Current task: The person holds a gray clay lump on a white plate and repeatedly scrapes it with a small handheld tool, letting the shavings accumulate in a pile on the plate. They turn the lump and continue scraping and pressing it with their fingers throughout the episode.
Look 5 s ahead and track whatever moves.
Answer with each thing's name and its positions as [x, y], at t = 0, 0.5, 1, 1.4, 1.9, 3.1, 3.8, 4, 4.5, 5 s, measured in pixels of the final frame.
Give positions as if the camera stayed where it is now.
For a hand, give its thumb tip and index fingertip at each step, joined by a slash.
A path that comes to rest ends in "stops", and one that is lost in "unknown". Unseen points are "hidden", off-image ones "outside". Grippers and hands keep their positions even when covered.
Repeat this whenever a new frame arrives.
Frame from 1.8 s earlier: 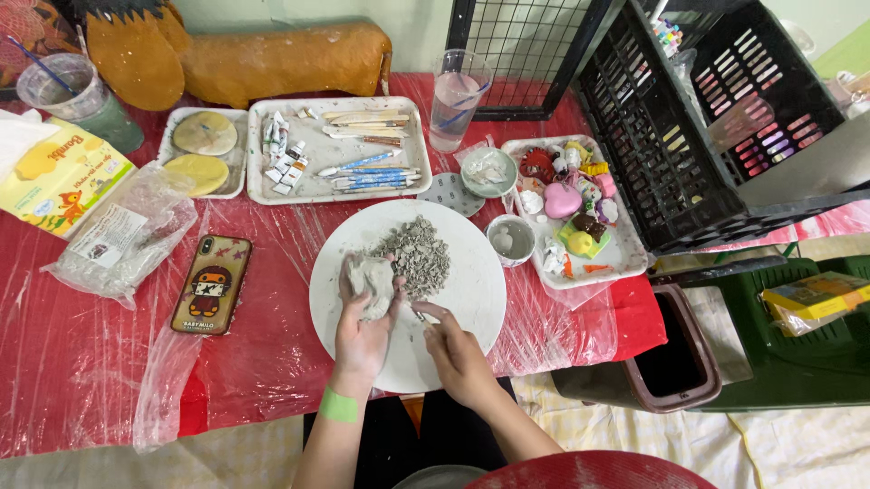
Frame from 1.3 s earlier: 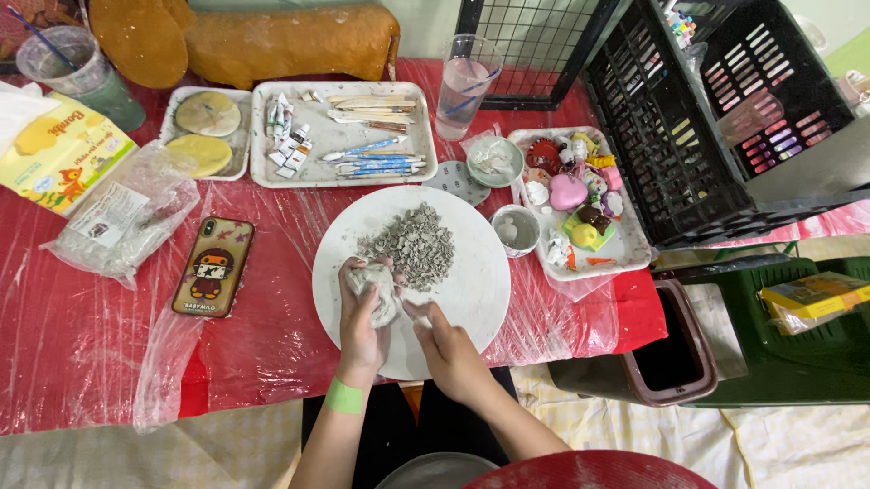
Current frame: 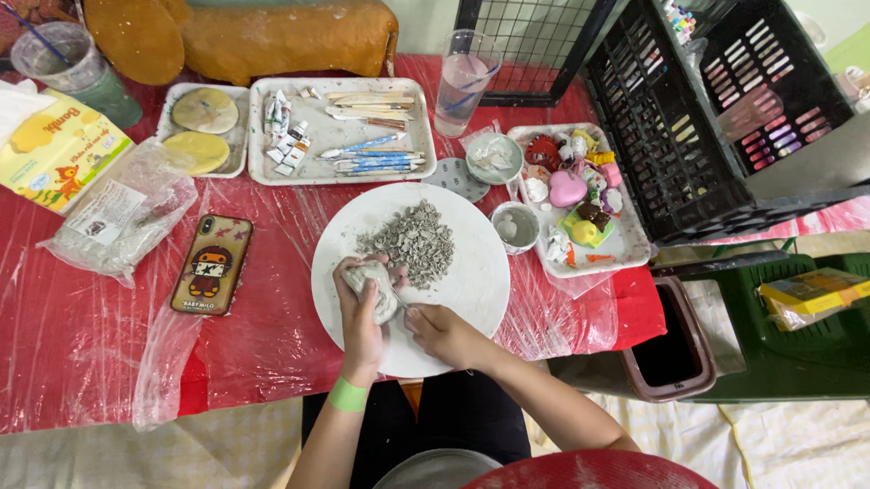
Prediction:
gray clay lump: [372, 291] [381, 291] [376, 290] [376, 292] [371, 291] [386, 291] [385, 294] [389, 295] [379, 294] [390, 296]
left hand: [370, 279]/[364, 259] [377, 277]/[378, 261] [372, 279]/[372, 261] [372, 278]/[370, 261] [357, 276]/[367, 260] [390, 284]/[385, 263] [390, 286]/[387, 268] [395, 287]/[389, 266] [370, 279]/[372, 262] [394, 287]/[388, 266]
right hand: [409, 314]/[417, 337] [408, 308]/[413, 333] [408, 320]/[412, 339] [401, 305]/[401, 329] [410, 331]/[419, 352] [415, 321]/[418, 344] [421, 325]/[431, 350] [415, 321]/[422, 345] [420, 321]/[432, 344] [414, 307]/[416, 335]

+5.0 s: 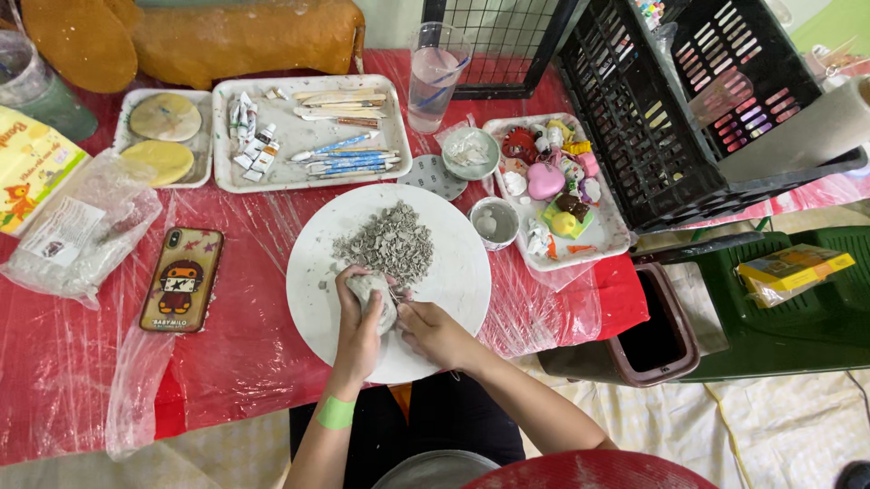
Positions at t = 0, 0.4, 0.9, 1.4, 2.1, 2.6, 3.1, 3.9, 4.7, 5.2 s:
gray clay lump: [372, 299] [363, 299] [367, 302] [366, 298] [362, 301] [368, 300] [369, 301] [377, 301] [312, 298] [364, 278]
wooden-handled wire loop tool: [400, 304] [405, 328] [397, 308] [402, 326] [390, 305] [398, 316] [392, 307] [399, 321] [445, 301] [468, 299]
pile of gray clay shavings: [391, 244] [391, 244] [391, 244] [391, 244] [391, 244] [391, 244] [391, 244] [391, 244] [372, 255] [383, 248]
left hand: [376, 290]/[369, 268] [357, 290]/[359, 266] [374, 298]/[367, 274] [374, 293]/[363, 269] [364, 294]/[357, 273] [363, 289]/[367, 269] [371, 293]/[366, 272] [378, 295]/[375, 271] [290, 293]/[294, 262] [348, 271]/[362, 243]
right hand: [398, 308]/[402, 336] [409, 332]/[427, 355] [396, 316]/[392, 336] [406, 334]/[416, 358] [391, 311]/[396, 339] [399, 324]/[407, 341] [395, 311]/[397, 341] [399, 325]/[401, 337] [435, 276]/[411, 293] [457, 277]/[429, 297]

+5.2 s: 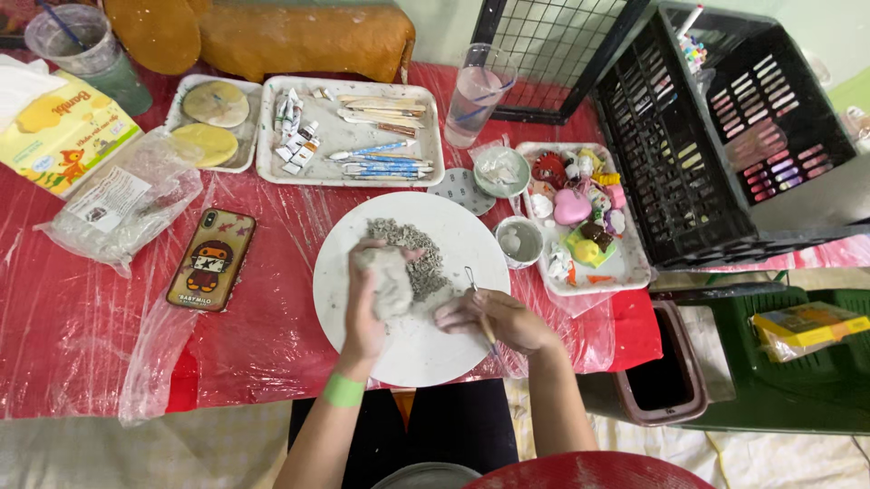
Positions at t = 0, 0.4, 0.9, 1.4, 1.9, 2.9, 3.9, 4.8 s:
gray clay lump: [385, 280] [311, 298] [377, 267] [359, 282] [372, 284] [376, 303] [378, 296] [382, 295]
wooden-handled wire loop tool: [483, 314] [428, 348] [470, 327] [470, 311] [459, 303] [428, 323] [407, 312] [401, 319]
left hand: [371, 271]/[387, 246] [278, 291]/[303, 260] [354, 255]/[370, 234] [389, 295]/[352, 258] [386, 299]/[373, 262] [370, 285]/[368, 269] [370, 285]/[367, 276] [371, 279]/[374, 264]
right hand: [474, 291]/[443, 307] [413, 299]/[384, 317] [471, 297]/[473, 322] [470, 295]/[465, 317] [455, 307]/[456, 327] [430, 335]/[424, 309] [416, 331]/[405, 310] [415, 337]/[404, 316]

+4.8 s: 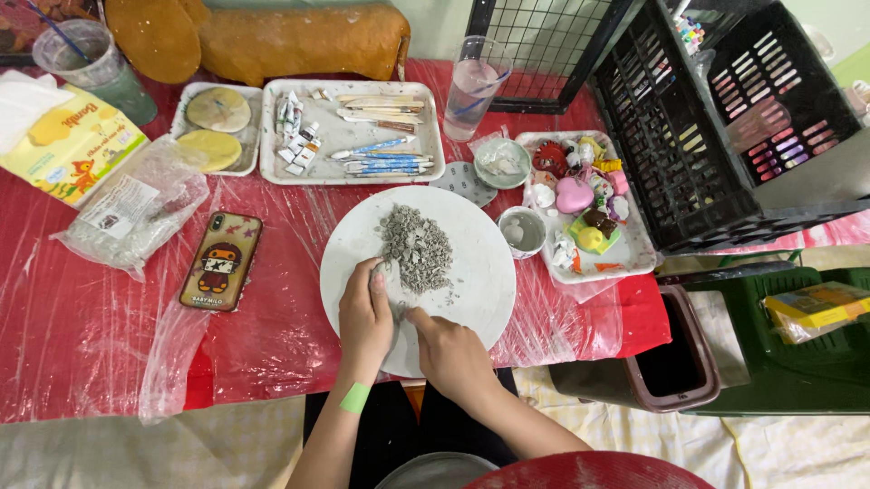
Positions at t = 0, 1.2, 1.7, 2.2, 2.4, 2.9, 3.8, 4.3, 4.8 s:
gray clay lump: [389, 291] [392, 295] [390, 292] [394, 295] [391, 294] [391, 297] [385, 294] [386, 280] [344, 298]
wooden-handled wire loop tool: [408, 314] [404, 300] [409, 314] [411, 313] [405, 308] [414, 303] [430, 302] [459, 365] [468, 331]
left hand: [377, 275]/[379, 261] [377, 277]/[378, 262] [378, 276]/[382, 265] [383, 277]/[385, 266] [375, 277]/[377, 264] [374, 280]/[376, 267] [371, 285]/[373, 269] [407, 301]/[398, 270] [313, 294]/[314, 274]
right hand: [423, 331]/[411, 311] [413, 316]/[404, 299] [420, 330]/[411, 314] [425, 331]/[417, 318] [418, 330]/[408, 309] [419, 321]/[414, 307] [422, 308]/[419, 291] [445, 336]/[425, 345] [469, 300]/[456, 313]

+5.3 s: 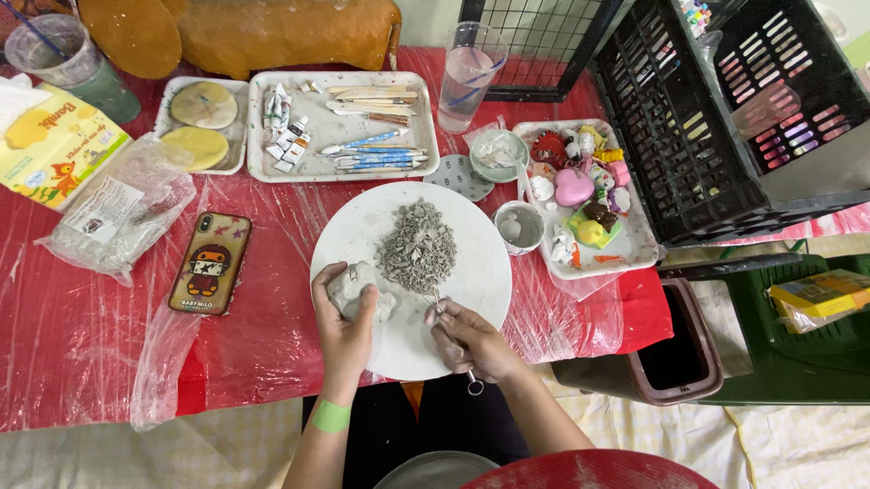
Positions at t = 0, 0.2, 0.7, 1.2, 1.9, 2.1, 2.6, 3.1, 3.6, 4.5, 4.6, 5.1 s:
gray clay lump: [359, 292] [353, 288] [362, 296] [391, 308] [392, 314] [383, 315] [399, 336] [390, 318] [392, 315] [404, 315] stops
wooden-handled wire loop tool: [457, 342] [446, 349] [429, 314] [440, 311] [450, 313] [449, 313] [458, 312] [427, 328] [440, 319] [437, 309] [439, 314] [424, 307]
left hand: [371, 287]/[345, 264] [374, 287]/[349, 267] [383, 294]/[359, 273] [399, 310]/[382, 278] [410, 318]/[383, 278] [406, 326]/[375, 283] [418, 365]/[401, 295] [414, 329]/[377, 276] [420, 322]/[378, 276] [427, 320]/[385, 285] stops
right hand: [444, 316]/[428, 322] [436, 326]/[418, 312] [433, 324]/[426, 311] [442, 320]/[435, 300] [458, 327]/[452, 307] [461, 326]/[455, 314] [468, 328]/[457, 300] [449, 348]/[428, 325] [448, 321]/[435, 331] [445, 316]/[453, 308] [448, 318]/[456, 312] [435, 318]/[441, 312]

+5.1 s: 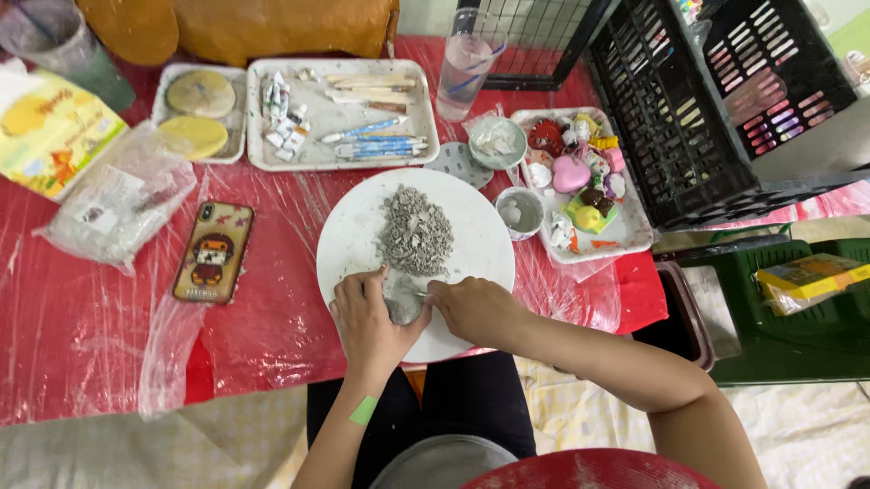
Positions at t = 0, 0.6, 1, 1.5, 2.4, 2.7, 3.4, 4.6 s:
wooden-handled wire loop tool: [426, 295] [440, 297] [444, 299] [430, 300] [438, 296] [431, 302] stops
right hand: [436, 305]/[442, 299] [459, 308]/[461, 294] [466, 316]/[452, 292] [460, 317]/[449, 294] [449, 311]/[458, 303] [443, 315]/[449, 306] [455, 308]/[454, 298] [454, 317]/[457, 307]

